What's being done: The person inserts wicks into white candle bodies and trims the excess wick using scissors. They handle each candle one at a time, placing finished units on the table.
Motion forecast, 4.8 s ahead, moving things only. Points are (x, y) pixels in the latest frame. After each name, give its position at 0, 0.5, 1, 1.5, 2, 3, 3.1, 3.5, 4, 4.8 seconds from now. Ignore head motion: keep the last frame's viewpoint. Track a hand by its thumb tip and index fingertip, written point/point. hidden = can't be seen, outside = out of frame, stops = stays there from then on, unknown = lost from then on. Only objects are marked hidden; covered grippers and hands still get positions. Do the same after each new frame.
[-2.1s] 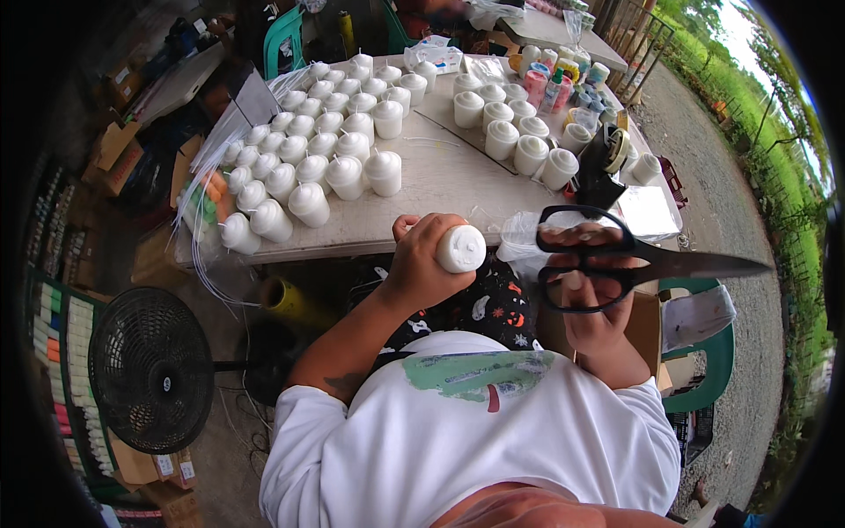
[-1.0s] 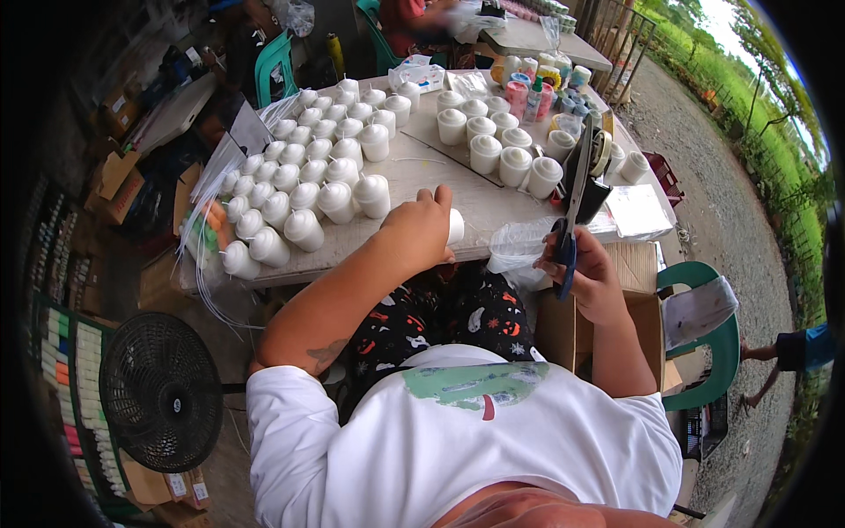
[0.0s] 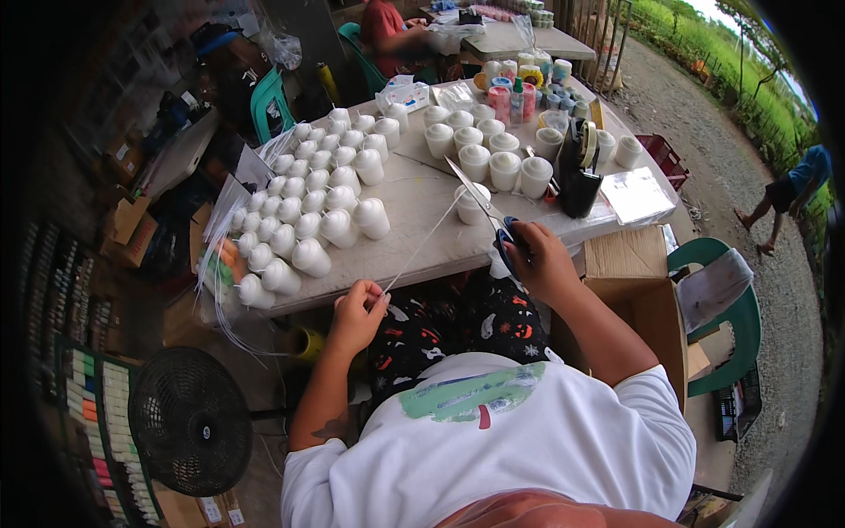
dark-handled scissors: (495, 222) (437, 171) (435, 185) stops
long white wick string: (422, 246) (449, 323) (430, 316) (488, 319) (554, 234) (517, 260) (516, 262) (518, 262) (538, 239) (540, 226)
left hand: (387, 300)/(380, 299) (364, 364)/(366, 351) (395, 326)/(404, 316) (431, 299)/(437, 284) outside (454, 269)/(457, 243) (460, 275)/(463, 256) (454, 276)/(450, 267) (453, 234)/(453, 220) (438, 156)/(433, 128)
right hand: (504, 247)/(509, 226) (450, 176)/(450, 168) (476, 317)/(460, 308) (476, 306)/(446, 256) (544, 238)/(519, 241) (534, 270)/(528, 268) (530, 272)/(524, 269) (526, 267)/(528, 267) (543, 254)/(547, 255) (550, 238)/(547, 241)

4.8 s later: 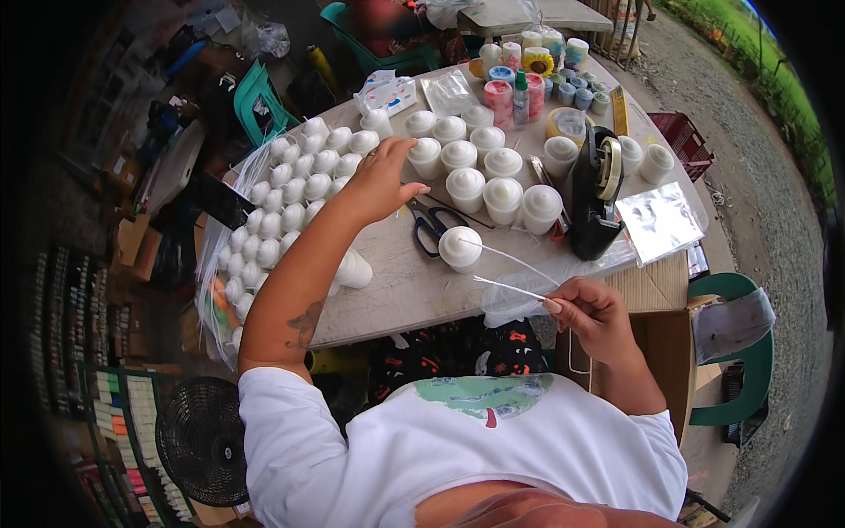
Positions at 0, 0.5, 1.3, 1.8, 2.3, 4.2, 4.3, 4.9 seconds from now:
white candle: (465, 189) (459, 179) (370, 274) (378, 280) (397, 273) (385, 282) stops
long white wick string: (539, 296) (555, 283) (467, 320) (451, 321) (486, 308) (467, 351) stops
left hand: (423, 185)/(416, 150) (469, 203)/(452, 160) (337, 264)/(377, 247) (339, 272)/(375, 249) (415, 282)/(397, 238) (413, 366)/(419, 363) (414, 369)/(418, 363) (401, 355)/(398, 355)
right hand: (550, 305)/(547, 306) (563, 301)/(564, 293) (491, 335)/(485, 327) (474, 332)/(467, 327) (509, 317)/(503, 312) (488, 352)/(483, 346) stops

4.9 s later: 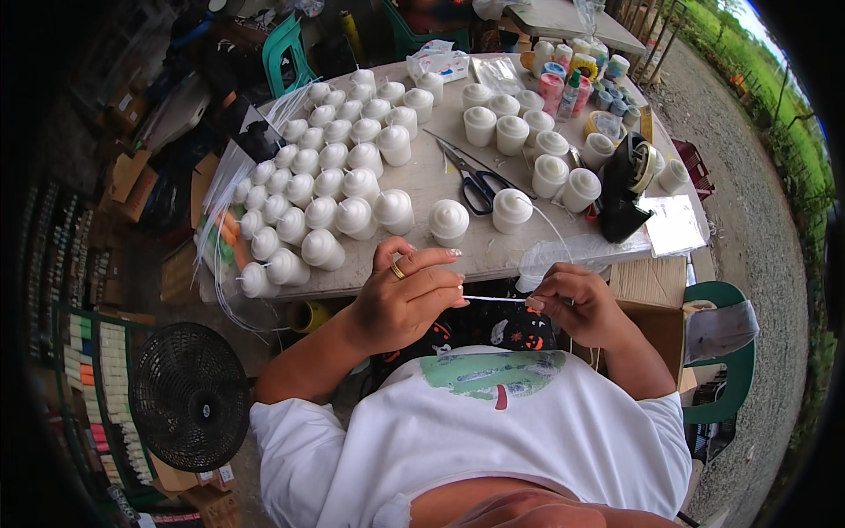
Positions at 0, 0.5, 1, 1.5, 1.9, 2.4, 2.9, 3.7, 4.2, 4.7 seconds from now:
white candle: (448, 222) (451, 215) (437, 225) (443, 228) (441, 228) (445, 230) (462, 235) (472, 239) (476, 242) (480, 245)
long white wick string: (518, 300) (542, 273) (513, 273) (513, 271) (510, 271) (508, 268) stops
left hand: (453, 301)/(454, 298) (469, 233)/(440, 185) (396, 204)/(437, 203) (400, 208)/(437, 203) (405, 213)/(432, 200) (424, 220)/(438, 204) (450, 234)/(451, 207) (471, 244)/(462, 207) unknown
right hand: (532, 305)/(537, 300) (560, 282)/(563, 280) (528, 286)/(534, 283) (525, 286)/(533, 281) (524, 287)/(531, 283) (522, 284)/(528, 280) (517, 276)/(523, 274) stops

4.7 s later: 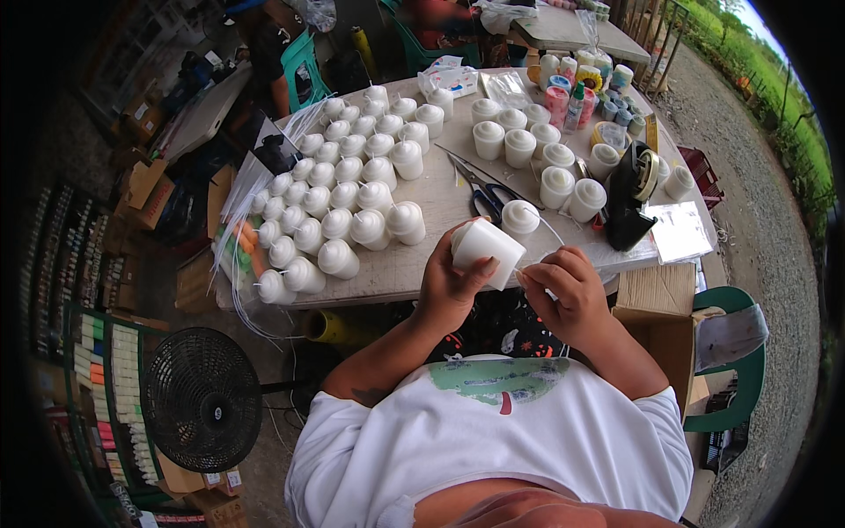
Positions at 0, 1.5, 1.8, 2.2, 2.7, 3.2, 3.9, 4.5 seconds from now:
white candle: (488, 253) (459, 207) stops
white candle: (585, 199) (585, 199) (585, 199) (588, 190) (439, 239) (433, 243) (441, 244) (430, 247)
long white wick string: (519, 271) (620, 278) (669, 253) (674, 262) (534, 288) (482, 286) (480, 279) (572, 249)
left hand: (491, 260)/(481, 221) (491, 268)/(496, 257) (561, 218)/(571, 173) (593, 212)/(591, 171) (397, 216)/(448, 217) (391, 222)/(443, 221) (403, 227)/(440, 221) (446, 264)/(418, 218)
right hand: (524, 282)/(528, 275) (602, 298)/(601, 304) (645, 280)/(638, 280) (647, 289)/(650, 290) (531, 304)/(542, 302) (514, 304)/(523, 300) (508, 298)/(519, 292) (584, 262)/(589, 261)

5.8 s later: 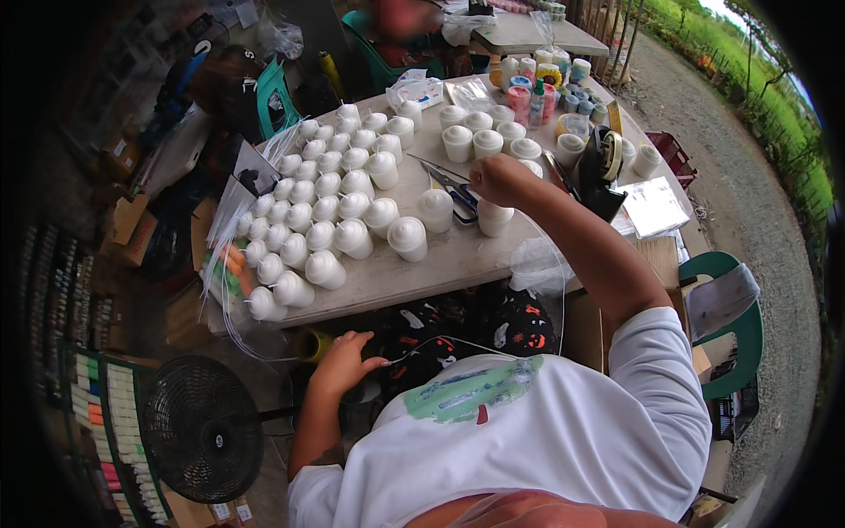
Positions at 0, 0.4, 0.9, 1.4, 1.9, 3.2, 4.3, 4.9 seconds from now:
dark-handled scissors: (456, 190) (448, 162) (535, 283) (524, 261) (564, 247) (509, 223) stops
white candle: (495, 218) (495, 218) (495, 218) (492, 218) (448, 153) (408, 168) stops
white candle: (434, 209) (434, 209) (434, 209) (434, 209) (434, 209) (434, 209) (446, 248) (438, 243)
long white wick string: (456, 339) (456, 339) (456, 339) (456, 339) (456, 339) (571, 342) (516, 267) (510, 264)
left hand: (386, 362)/(375, 335) (484, 293)/(478, 246) (507, 236)/(500, 193) (501, 235)/(492, 197) (466, 168)/(439, 133) (431, 241)/(411, 200) (452, 264)/(436, 209) (461, 256)/(422, 212)
right hand: (474, 189)/(477, 186) (464, 172)/(467, 162) (528, 310)/(521, 292) (509, 273)/(507, 271) (559, 271)/(566, 241) (595, 277)/(590, 269) (529, 273)/(530, 264) (529, 275)/(530, 266)

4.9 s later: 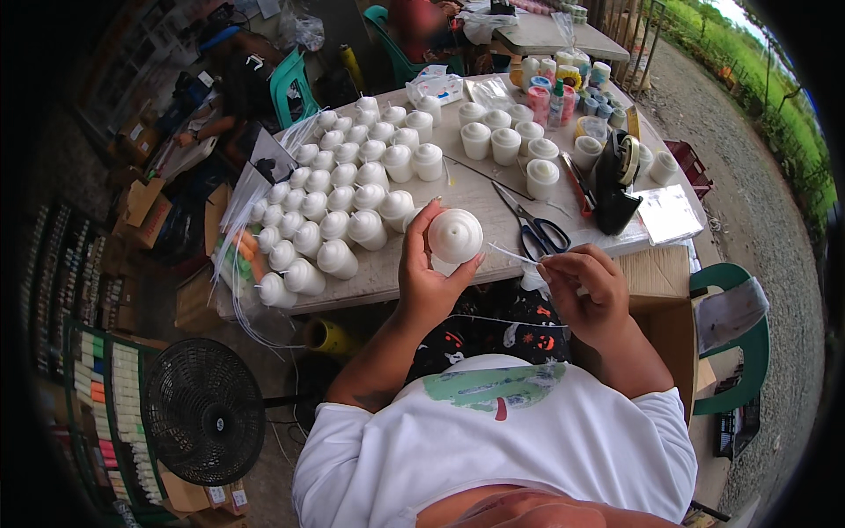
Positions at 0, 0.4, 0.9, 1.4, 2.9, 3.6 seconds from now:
white candle: (454, 238) (460, 245) (476, 250) (480, 250) (638, 278) (571, 232)
long white wick string: (528, 260) (518, 267) (508, 267) (515, 260) (519, 240) (420, 250)
left hand: (477, 252)/(440, 205) (466, 260)/(449, 216) (473, 267)/(478, 235) (471, 266)/(486, 228) (377, 235)/(383, 237) (241, 285)/(247, 281)
right hand: (544, 275)/(546, 266) (536, 278)/(538, 271) (520, 278)/(523, 267) (527, 275)/(528, 265) (641, 315)/(644, 260) (581, 256)/(580, 214)

